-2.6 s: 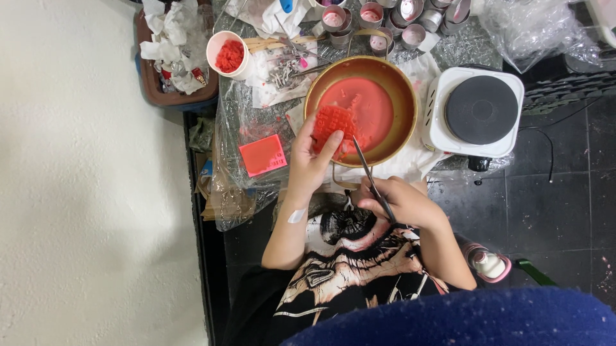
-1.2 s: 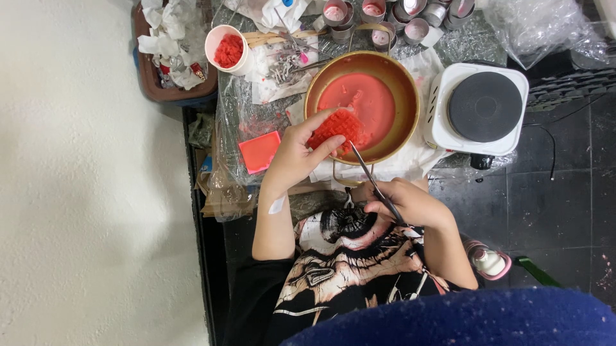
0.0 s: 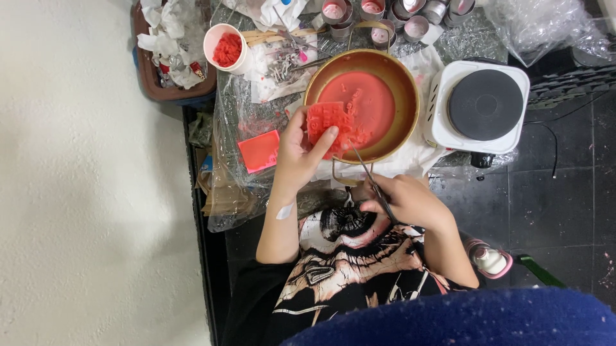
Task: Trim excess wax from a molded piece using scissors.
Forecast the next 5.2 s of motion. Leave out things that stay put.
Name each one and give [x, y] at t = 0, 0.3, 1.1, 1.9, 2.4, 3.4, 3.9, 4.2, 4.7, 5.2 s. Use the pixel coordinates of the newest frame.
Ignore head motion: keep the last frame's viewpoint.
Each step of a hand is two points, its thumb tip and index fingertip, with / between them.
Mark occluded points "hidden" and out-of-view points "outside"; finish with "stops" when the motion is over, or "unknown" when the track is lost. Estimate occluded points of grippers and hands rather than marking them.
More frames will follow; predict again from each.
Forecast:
left hand: [334, 129]/[327, 110] [338, 131]/[332, 108] [343, 136]/[336, 113] [345, 137]/[333, 114] [344, 135]/[340, 119] [343, 132]/[339, 117] [347, 133]/[343, 123] [345, 133]/[343, 119] [347, 136]/[346, 120] [350, 135]/[346, 125]
right hand: [362, 208]/[369, 188] [368, 210]/[382, 197] [369, 206]/[381, 196] [369, 210]/[377, 194] [364, 206]/[376, 192] [356, 201]/[365, 184] [357, 199]/[367, 183] [358, 202]/[370, 187] [361, 200]/[371, 187] [359, 195]/[373, 182]

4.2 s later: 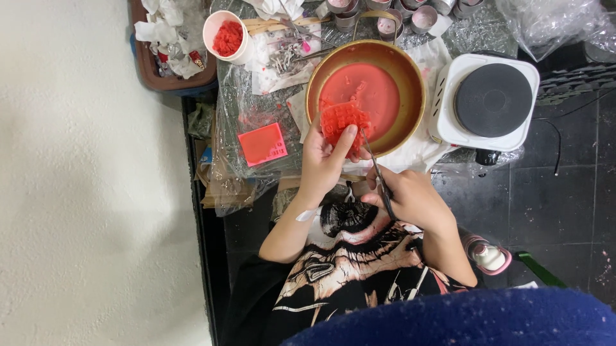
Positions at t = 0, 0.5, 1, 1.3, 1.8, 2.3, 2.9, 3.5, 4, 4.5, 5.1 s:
black-handled scissors: [379, 179] [379, 177] [379, 176] [376, 178] [393, 179] [403, 125] [405, 123] [406, 134] [379, 176] stops
red molded wax slab: [343, 127] [344, 130] [345, 128] [346, 127] [325, 121] [346, 142] [286, 103] [281, 101] stops
small red wax piece: hidden hidden hidden hidden hidden hidden [377, 130] [368, 146] [365, 151] [364, 149] [356, 136]
left hand: [350, 128]/[348, 113] [352, 131]/[351, 114] [356, 130]/[352, 120] [361, 130]/[354, 118] [340, 119]/[330, 109] [356, 142]/[353, 135] [305, 114]/[283, 89] [370, 150]/[363, 139] [369, 157]/[356, 150] [363, 156]/[359, 147] [356, 145]/[357, 127]
right hand: [362, 198]/[373, 184] [364, 197]/[375, 184] [363, 192]/[376, 178] [356, 195]/[366, 182] [373, 197]/[378, 187] [368, 138]/[368, 134] [376, 137]/[373, 138] [400, 150]/[372, 145] [382, 214]/[378, 203] stops

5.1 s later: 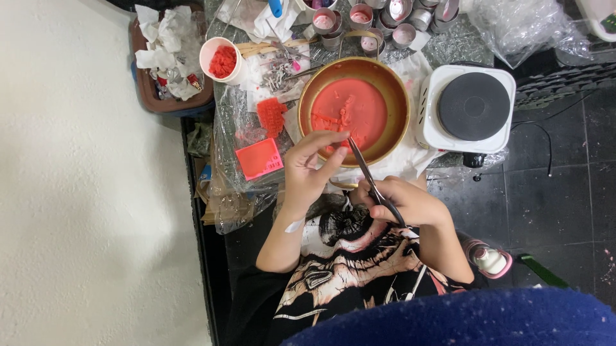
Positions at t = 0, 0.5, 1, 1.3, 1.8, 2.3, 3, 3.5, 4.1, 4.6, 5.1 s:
black-handled scissors: [371, 182] [372, 184] [371, 185] [367, 186] [385, 195] [390, 202] [390, 203] [385, 172] [383, 167] stops
small red wax piece: [344, 144] [345, 143] [345, 142] [343, 143] [345, 154] [346, 165] [343, 168] [335, 110] hidden hidden hidden
left hand: [345, 153]/[344, 136] [344, 153]/[345, 134] [344, 151]/[344, 133] [342, 151]/[342, 136] [334, 149]/[344, 144] [339, 164]/[347, 161] [339, 169]/[347, 164] [331, 117]/[334, 106] [247, 66]/[233, 52] [341, 123]/[344, 119] [277, 118]/[259, 108]
right hand: [371, 215]/[373, 205] [368, 215]/[376, 207] [365, 216]/[370, 205] [364, 219]/[369, 208] [380, 224]/[387, 212] [394, 237]/[398, 222] [395, 234]/[403, 225] [373, 196]/[386, 183] [372, 194]/[386, 181] [371, 190]/[385, 181] [372, 187]/[381, 171]

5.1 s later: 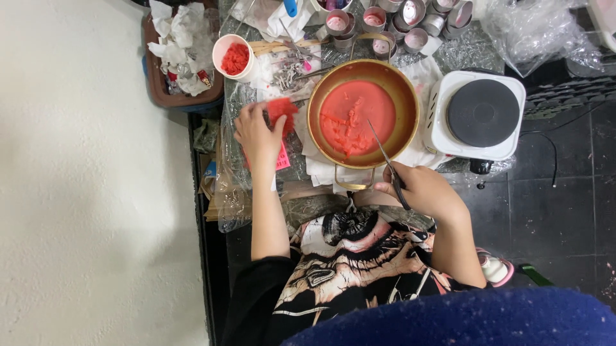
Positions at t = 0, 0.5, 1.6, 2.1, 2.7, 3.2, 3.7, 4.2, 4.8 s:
black-handled scissors: [389, 164] [374, 175] [376, 175] [376, 174] [381, 187] [383, 186] [386, 191] [396, 189] [393, 184]
red molded wax slab: [280, 114] [324, 128] [349, 143] [348, 142] [338, 128] [340, 132] [342, 133] [352, 131] [358, 119]
left hand: [284, 117]/[266, 106] [325, 131]/[317, 115] [350, 146]/[343, 124] [349, 145]/[343, 125] [330, 131]/[330, 113] [337, 136]/[338, 118] [340, 135]/[341, 121] [360, 141]/[368, 117] [365, 126]/[360, 108]
right hand: [377, 187]/[386, 172] [359, 197]/[369, 187] [368, 198]/[369, 196] [364, 196]/[371, 194] [377, 213]/[381, 205] [377, 213]/[382, 206] [385, 220]/[392, 214] [398, 219]/[406, 210] [390, 208]/[401, 204]

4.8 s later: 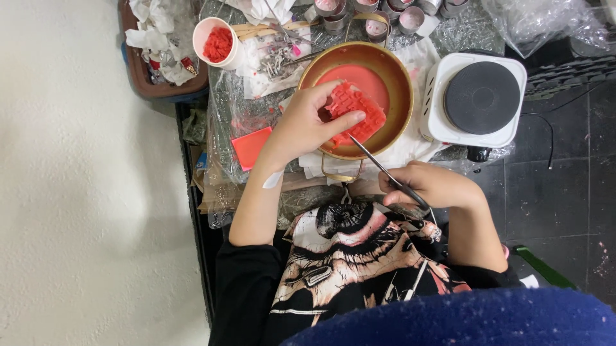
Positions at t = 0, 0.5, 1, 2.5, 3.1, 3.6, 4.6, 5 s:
black-handled scissors: [390, 177] [390, 176] [410, 124] [420, 137] [411, 126] [397, 119] [396, 141] [408, 128]
red molded wax slab: [353, 113] [347, 112] [344, 124] [352, 133] [341, 135] [346, 141] [337, 131] [333, 129]
left hand: [361, 118]/[356, 98] [354, 113]/[350, 92] [352, 131]/[335, 115] [356, 139]/[356, 121] [359, 144]/[330, 112] [357, 144]/[333, 124] [351, 141]/[340, 117] [348, 137]/[329, 112]
right hand: [386, 202]/[397, 197] [393, 208]/[394, 201] [368, 137]/[373, 127] [372, 140]/[376, 134] [366, 139]/[368, 132] [366, 141]/[369, 142] [360, 146]/[364, 137] [368, 143]/[368, 141]

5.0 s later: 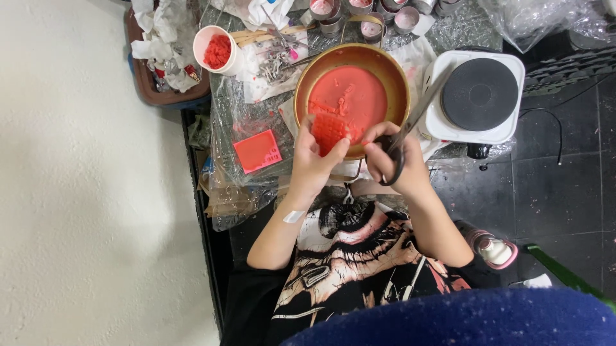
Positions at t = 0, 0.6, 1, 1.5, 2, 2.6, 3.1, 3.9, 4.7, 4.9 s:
black-handled scissors: [407, 129] [396, 123] [398, 119] [416, 115] [415, 120] [415, 116] [368, 164] [362, 162] stops
red molded wax slab: [332, 132] [335, 133] [352, 147] [359, 132] [357, 133] [358, 136] [317, 111] [331, 113] [335, 118] [335, 119]
left hand: [347, 140]/[328, 115] [354, 150]/[355, 135] [362, 177]/[366, 165] [258, 75]/[258, 67] [307, 110]/[306, 89] [346, 154]/[343, 123] [329, 123]/[315, 98] [340, 128]/[331, 104] [337, 128]/[337, 115] [339, 128]/[339, 121]
right hand: [367, 145]/[367, 143] [369, 139]/[362, 140] [371, 139]/[373, 144] [388, 125]/[385, 128] [388, 127]/[384, 132] [388, 123]/[384, 131] [347, 193]/[346, 165] [351, 190]/[358, 185] stops

